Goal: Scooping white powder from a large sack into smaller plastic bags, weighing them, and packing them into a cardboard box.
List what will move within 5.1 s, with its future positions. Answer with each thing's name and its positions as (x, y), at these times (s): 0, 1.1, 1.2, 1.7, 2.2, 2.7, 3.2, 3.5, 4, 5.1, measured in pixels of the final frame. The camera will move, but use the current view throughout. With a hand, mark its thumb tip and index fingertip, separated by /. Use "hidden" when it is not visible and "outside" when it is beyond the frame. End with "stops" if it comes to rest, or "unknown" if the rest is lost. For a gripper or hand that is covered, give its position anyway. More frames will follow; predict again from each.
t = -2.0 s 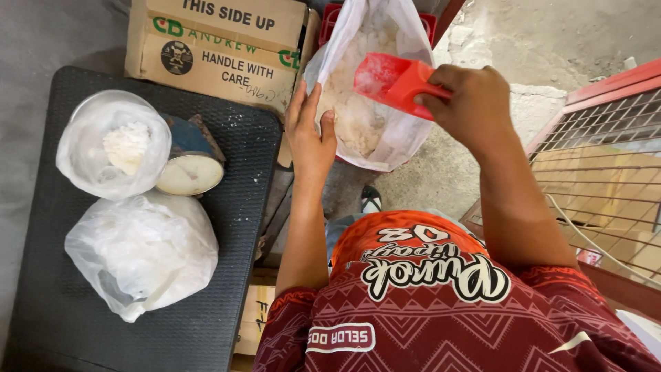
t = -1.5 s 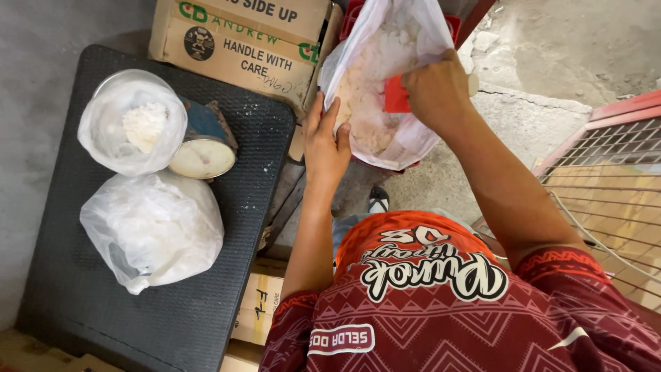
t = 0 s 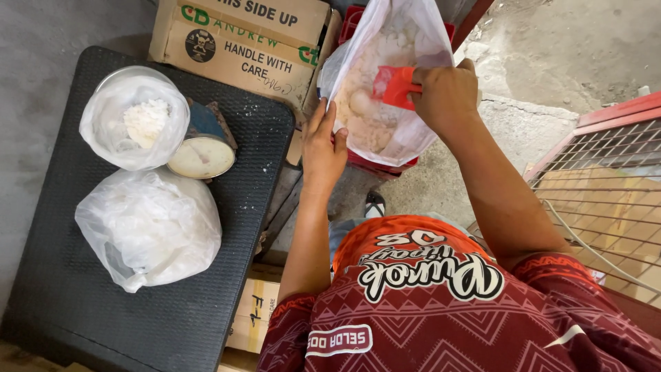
red plastic scoop: (398, 87) (372, 103) (375, 104) (379, 100) (397, 111) (375, 132) (208, 126) (176, 121) (163, 110) (168, 99)
small plastic bag of white powder: (135, 121) (135, 121) (135, 121) (135, 121) (135, 121) (135, 121) (138, 152) (140, 136) (137, 134) (120, 139)
left hand: (343, 132)/(333, 103) (343, 131)/(334, 102) (342, 132)/(333, 104) (341, 135)/(334, 106) (343, 136)/(337, 108) (302, 124)/(285, 94) (151, 167)/(116, 152) (155, 160)/(128, 146) (148, 157)/(128, 138) (138, 155)/(101, 137)
right hand: (413, 93)/(418, 86) (386, 109)/(393, 103) (389, 110)/(394, 101) (386, 108)/(397, 99) (414, 124)/(427, 114) (399, 144)/(413, 142) (233, 127)/(240, 108) (190, 115)/(188, 100) (180, 111)/(170, 95) (201, 103)/(208, 91)

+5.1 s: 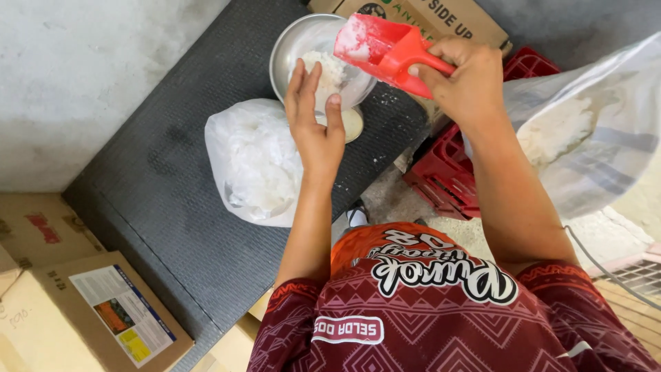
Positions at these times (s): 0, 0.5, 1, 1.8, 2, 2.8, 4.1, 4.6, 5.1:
red plastic scoop: (384, 54) (511, 72) (516, 91) (362, 67) (365, 61) (358, 70) (347, 74) (379, 63) (429, 92)
small plastic bag of white powder: (326, 68) (326, 68) (326, 68) (343, 92) (349, 93) (341, 98) (334, 101) (347, 93) (347, 93)
left hand: (334, 97)/(318, 66) (446, 128)/(447, 98) (418, 117)/(412, 90) (340, 54)/(330, 48) (354, 43)/(358, 49) (336, 57)/(331, 77) (314, 50)/(321, 69) (292, 68)/(271, 54) (346, 103)/(325, 79)
right hand: (415, 69)/(428, 61) (538, 100)/(551, 99) (551, 120)/(563, 117) (385, 77)/(388, 60) (377, 70)/(381, 52) (375, 79)/(381, 65) (371, 85)/(376, 69) (414, 82)/(427, 74) (466, 116)/(479, 118)

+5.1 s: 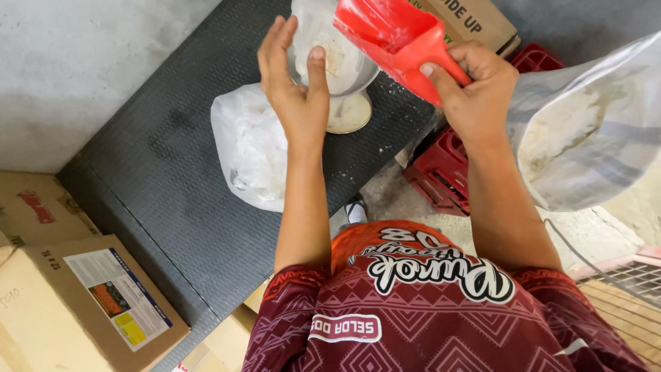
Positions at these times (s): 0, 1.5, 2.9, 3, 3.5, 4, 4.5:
red plastic scoop: (395, 43) (526, 155) stops
small plastic bag of white powder: (330, 52) (330, 52) (283, 44) (275, 41) (279, 51) (296, 62) (285, 73)
left hand: (316, 50)/(294, 24) (362, 92)/(349, 60) (267, 44)/(260, 19) (259, 54)/(233, 30) (266, 67)/(269, 62) (289, 61)/(266, 25) (294, 77)/(297, 77)
right hand: (430, 65)/(441, 67) (429, 85)/(443, 61) (266, 41)/(266, 24) (248, 17)/outside (269, 45)/outside (278, 54)/(274, 44) (230, 41)/outside

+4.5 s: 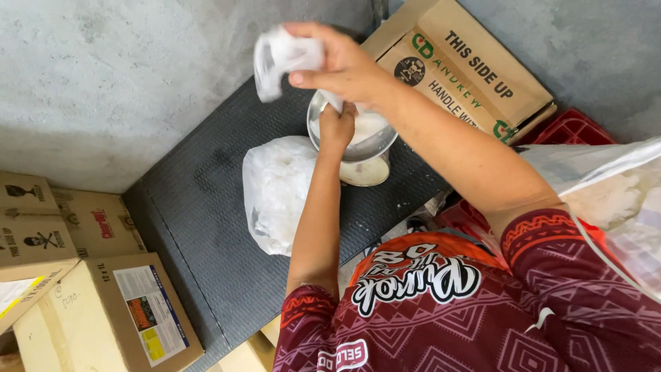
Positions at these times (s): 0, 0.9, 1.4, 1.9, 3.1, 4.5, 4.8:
small plastic bag of white powder: (341, 106) (359, 122) (359, 122) (366, 85) (360, 91) (345, 116) (350, 106)
left hand: (349, 104)/(352, 104) (357, 109)/(359, 110) (349, 114)/(343, 111) (354, 64)/(360, 56) (344, 94)/(347, 83) (342, 104)/(346, 109) (344, 106)/(346, 103)
right hand: (295, 80)/(282, 31) (374, 38)/(351, 22) (363, 95)/(363, 100) (337, 155)/(315, 160) (347, 110)/(347, 101) (347, 110)/(353, 110) (348, 97)/(351, 100)

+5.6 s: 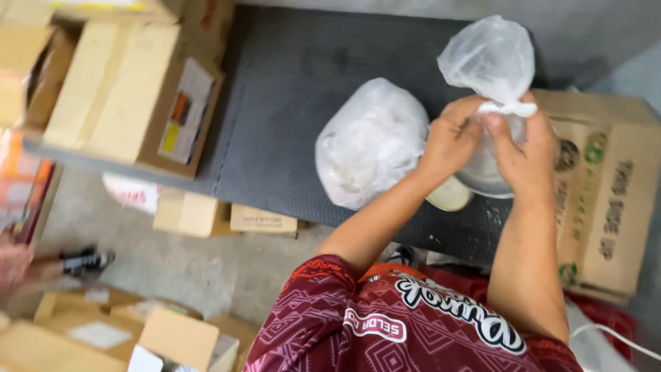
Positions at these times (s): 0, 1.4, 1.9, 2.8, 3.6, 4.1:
small plastic bag of white powder: (494, 103) (129, 150) (171, 114) (179, 89) (209, 101) (266, 100)
cardboard box marked 590: (129, 95) (129, 95) (129, 95) (196, 83) (178, 87) (170, 87)
left hand: (477, 120)/(489, 104) (127, 169)/(125, 158) (112, 115)/(107, 107) (170, 65)/(151, 50) (171, 92)/(162, 86) (196, 118)/(179, 98)
right hand: (489, 118)/(510, 96) (144, 177)/(133, 156) (167, 116)/(168, 115) (183, 84)/(189, 77) (207, 100)/(211, 99) (265, 100)/(268, 98)

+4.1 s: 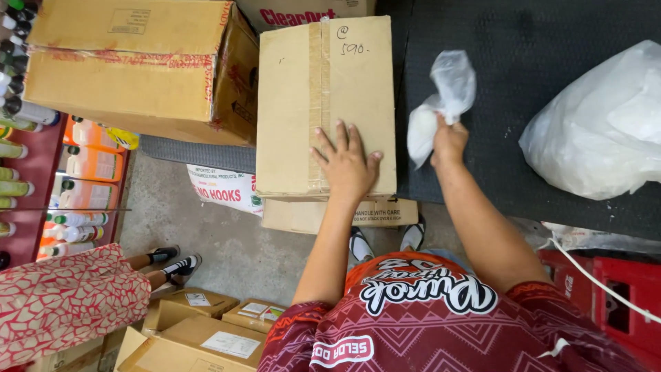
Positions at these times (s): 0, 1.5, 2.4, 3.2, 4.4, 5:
cardboard box marked 590: (326, 109) (352, 116) (339, 124) (344, 139) (335, 125) (344, 134)
left hand: (377, 150)/(346, 125) (342, 139)/(313, 128) (257, 153)/(246, 144) (291, 215)/(259, 162) (299, 210)/(277, 185) (444, 187)/(440, 141)
right hand: (439, 112)/(436, 108) (394, 158)/(422, 118) (370, 147)/(378, 136) (362, 261)/(357, 249) (352, 56)/(348, 0) (493, 125)/(503, 114)

